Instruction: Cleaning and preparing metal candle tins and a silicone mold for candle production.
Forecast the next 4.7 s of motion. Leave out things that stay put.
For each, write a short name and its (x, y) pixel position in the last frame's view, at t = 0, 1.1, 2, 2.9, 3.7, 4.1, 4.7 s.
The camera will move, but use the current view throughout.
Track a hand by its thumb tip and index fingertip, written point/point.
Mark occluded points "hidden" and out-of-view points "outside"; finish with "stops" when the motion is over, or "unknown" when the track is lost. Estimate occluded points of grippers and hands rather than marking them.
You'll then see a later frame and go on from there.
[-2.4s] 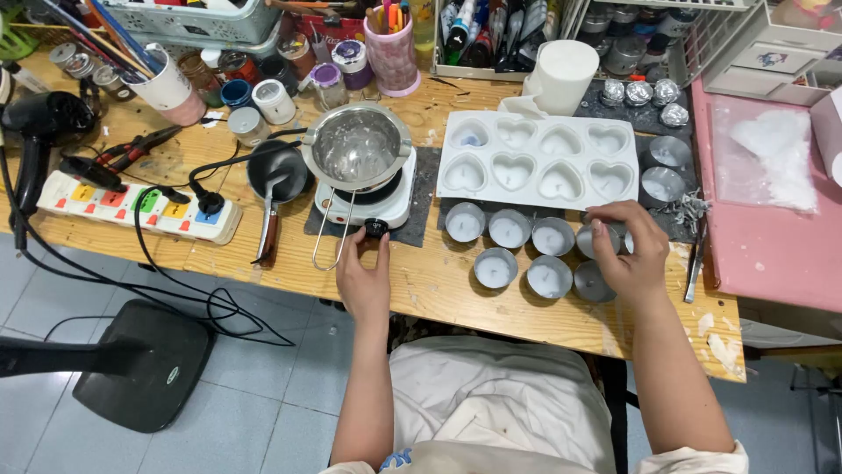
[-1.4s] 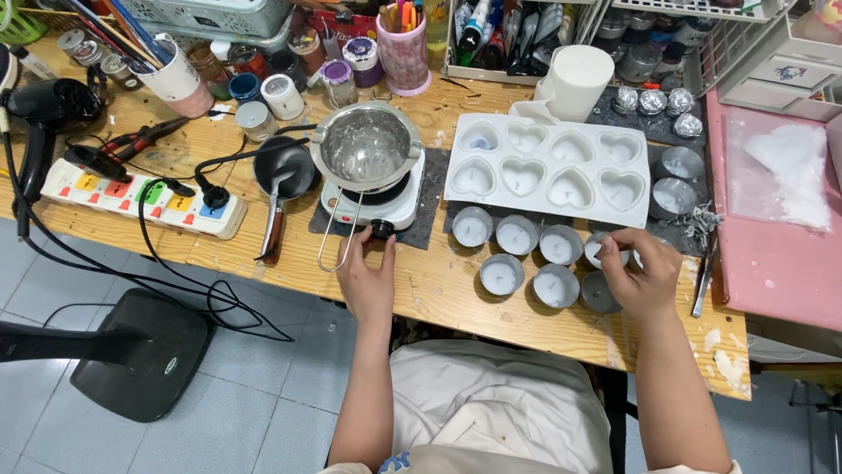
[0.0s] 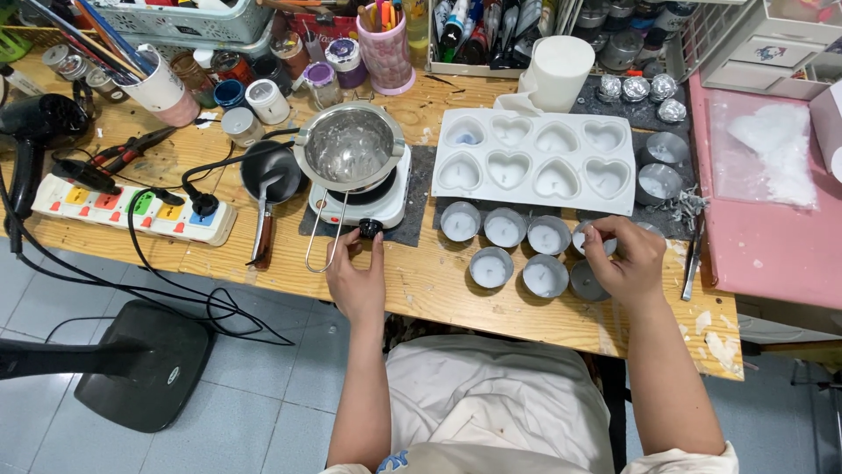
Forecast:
left hand: (381, 237)/(363, 236) (493, 160)/(482, 158) (377, 234)/(353, 233) (455, 224)/(442, 215) (453, 132)/(443, 124) (461, 127)/(456, 122) (465, 121)/(463, 114)
right hand: (586, 226)/(592, 228) (591, 230)/(593, 233) (577, 228)/(580, 229) (580, 231)/(584, 229) (583, 238)/(584, 236) (560, 203)/(559, 185) (488, 125)/(490, 101)

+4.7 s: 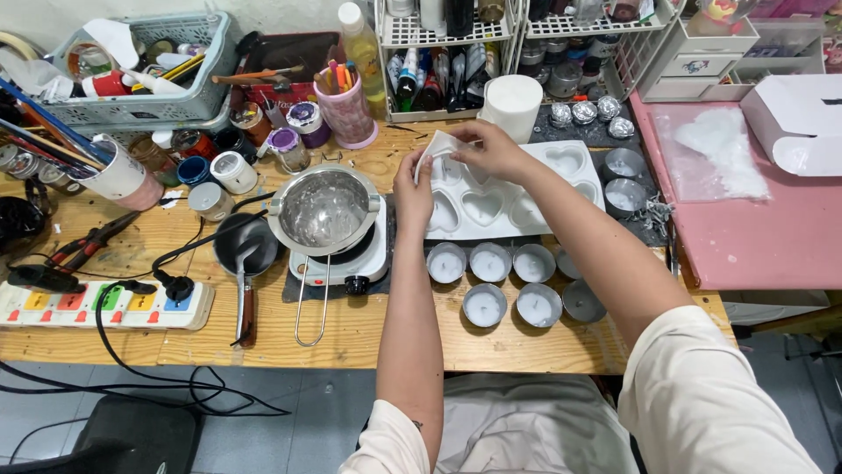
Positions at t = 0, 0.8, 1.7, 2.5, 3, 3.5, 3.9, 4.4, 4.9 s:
small blue wax piece: (442, 162) (452, 154) (346, 212) stops
left hand: (429, 157)/(426, 151) (428, 164)/(414, 153) (425, 164)/(422, 152) (428, 181)/(409, 180) (430, 170)/(413, 174) (432, 170)/(416, 174) (434, 169)/(420, 172) (433, 167)/(414, 163) (426, 169)/(410, 168)
right hand: (451, 158)/(449, 135) (459, 151)/(461, 154) (347, 198)/(341, 190) (456, 204)/(462, 194) (452, 212)/(446, 190) (465, 196)/(464, 174) (468, 192)/(471, 183) (456, 214)/(451, 188) (453, 197)/(452, 190)

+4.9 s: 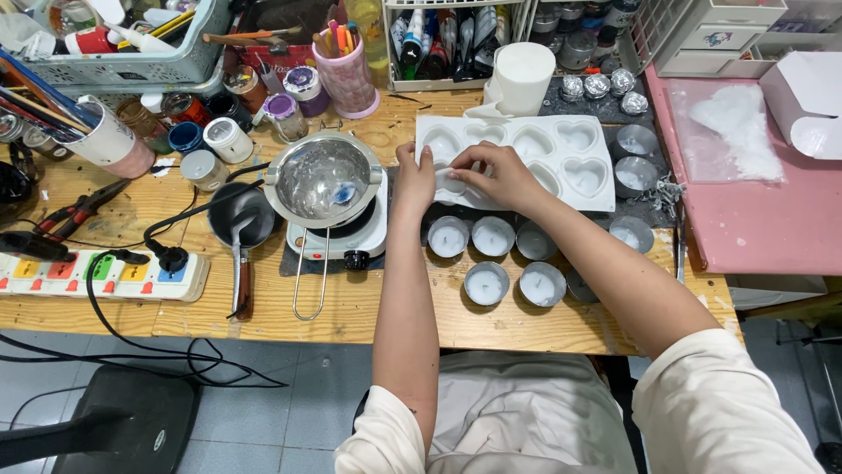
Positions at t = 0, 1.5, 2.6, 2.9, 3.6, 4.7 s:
white wax heart: (451, 180) (484, 159) (485, 151) (484, 132) (317, 179) (324, 178)
left hand: (426, 147)/(410, 145) (475, 137)/(468, 117) (472, 136)/(478, 119) (430, 121)/(462, 120) (457, 141)/(460, 139) (476, 173)/(473, 156)
right hand: (454, 176)/(453, 170) (502, 155)/(491, 158) (500, 152)/(493, 152) (507, 125)/(496, 126) (314, 167)/(316, 158) (600, 172)/(612, 172)

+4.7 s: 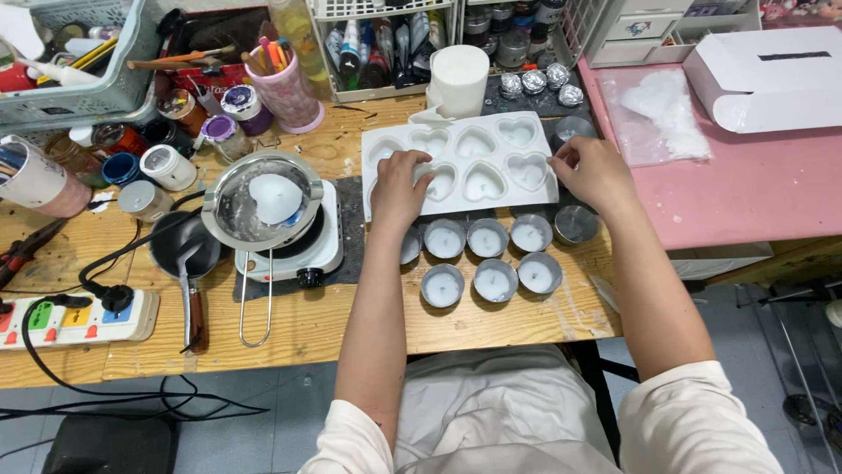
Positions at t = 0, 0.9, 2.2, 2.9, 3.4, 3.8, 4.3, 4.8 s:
thin white wax heart: (528, 172) (528, 172) hidden (516, 167) (513, 169) (510, 173) (507, 173) (483, 149)
left hand: (432, 178)/(427, 161) (454, 183)/(447, 165) (522, 188)/(516, 137) (524, 187)/(512, 139) (517, 183)/(510, 154) (507, 179)/(513, 167) (497, 175)/(505, 164) (477, 152)/(473, 152)
right hand: (551, 163)/(563, 162) (546, 183)/(564, 186) (535, 162)/(553, 146) (533, 164)/(535, 150) (536, 163)/(537, 151) (540, 161)/(538, 148) (542, 171)/(556, 154) (546, 185)/(541, 179)

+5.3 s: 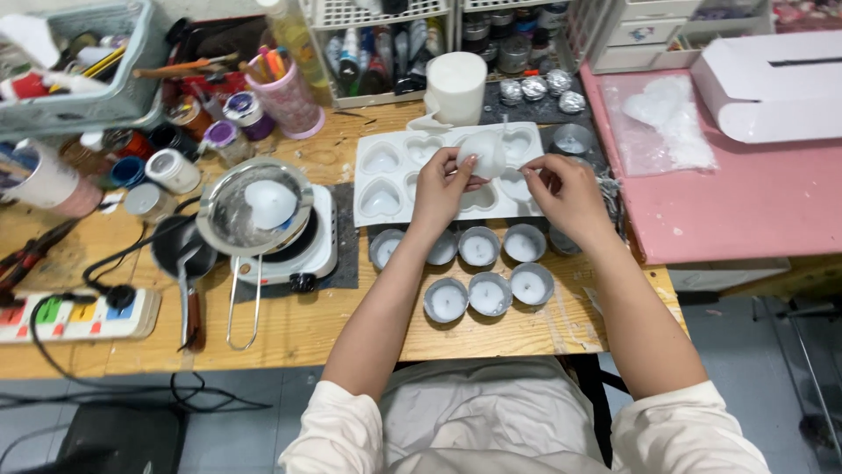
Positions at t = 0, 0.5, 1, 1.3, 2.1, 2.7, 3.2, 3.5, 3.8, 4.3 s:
thin white wax heart: (482, 154) (254, 179) (267, 216) stops
blue-stained white wax heart: (510, 144) (510, 144) (510, 144) (510, 144) (510, 144) (495, 145) (490, 153) stops
left hand: (472, 159)/(474, 157) (233, 183)/(221, 178) (370, 175)/(357, 155) (480, 185)/(476, 167) (487, 184)/(482, 168) (504, 159)/(488, 125) (511, 158)/(484, 125) (502, 154)/(479, 123) (496, 153)/(480, 118) (504, 162)/(481, 121)
right hand: (525, 176)/(526, 171) (514, 177)/(513, 173) (544, 161)/(546, 158) (551, 166)/(554, 155) (527, 138)/(542, 130) (511, 141)/(513, 120) (517, 137)/(514, 128) (507, 139)/(501, 120) (502, 145)/(496, 123) (504, 136)/(497, 118)

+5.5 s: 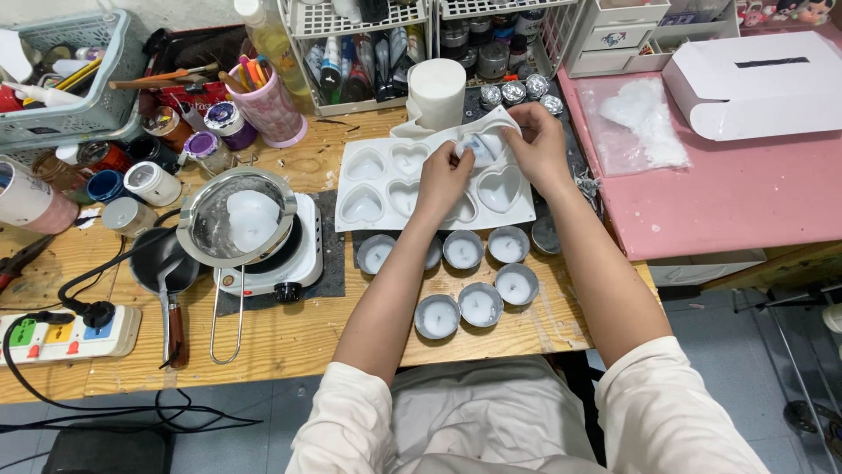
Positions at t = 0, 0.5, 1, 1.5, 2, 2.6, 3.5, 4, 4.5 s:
blue-stained white wax heart: (475, 147) (457, 146) (454, 119) (239, 205) (257, 215) stops
left hand: (471, 150)/(462, 162) (458, 145)/(451, 157) (442, 123)/(450, 121) (234, 201)/(212, 198) (432, 193)/(428, 176) (449, 196)/(442, 167) (457, 193)/(440, 152) (456, 194)/(431, 137) (451, 173)/(442, 146)
right hand: (502, 128)/(506, 115) (511, 131)/(520, 118) (500, 139)/(516, 114) (502, 138)/(515, 113) (505, 143)/(520, 105) (501, 140)/(501, 105) (454, 138)/(459, 122) (441, 126)/(449, 118) (440, 124)/(444, 115)

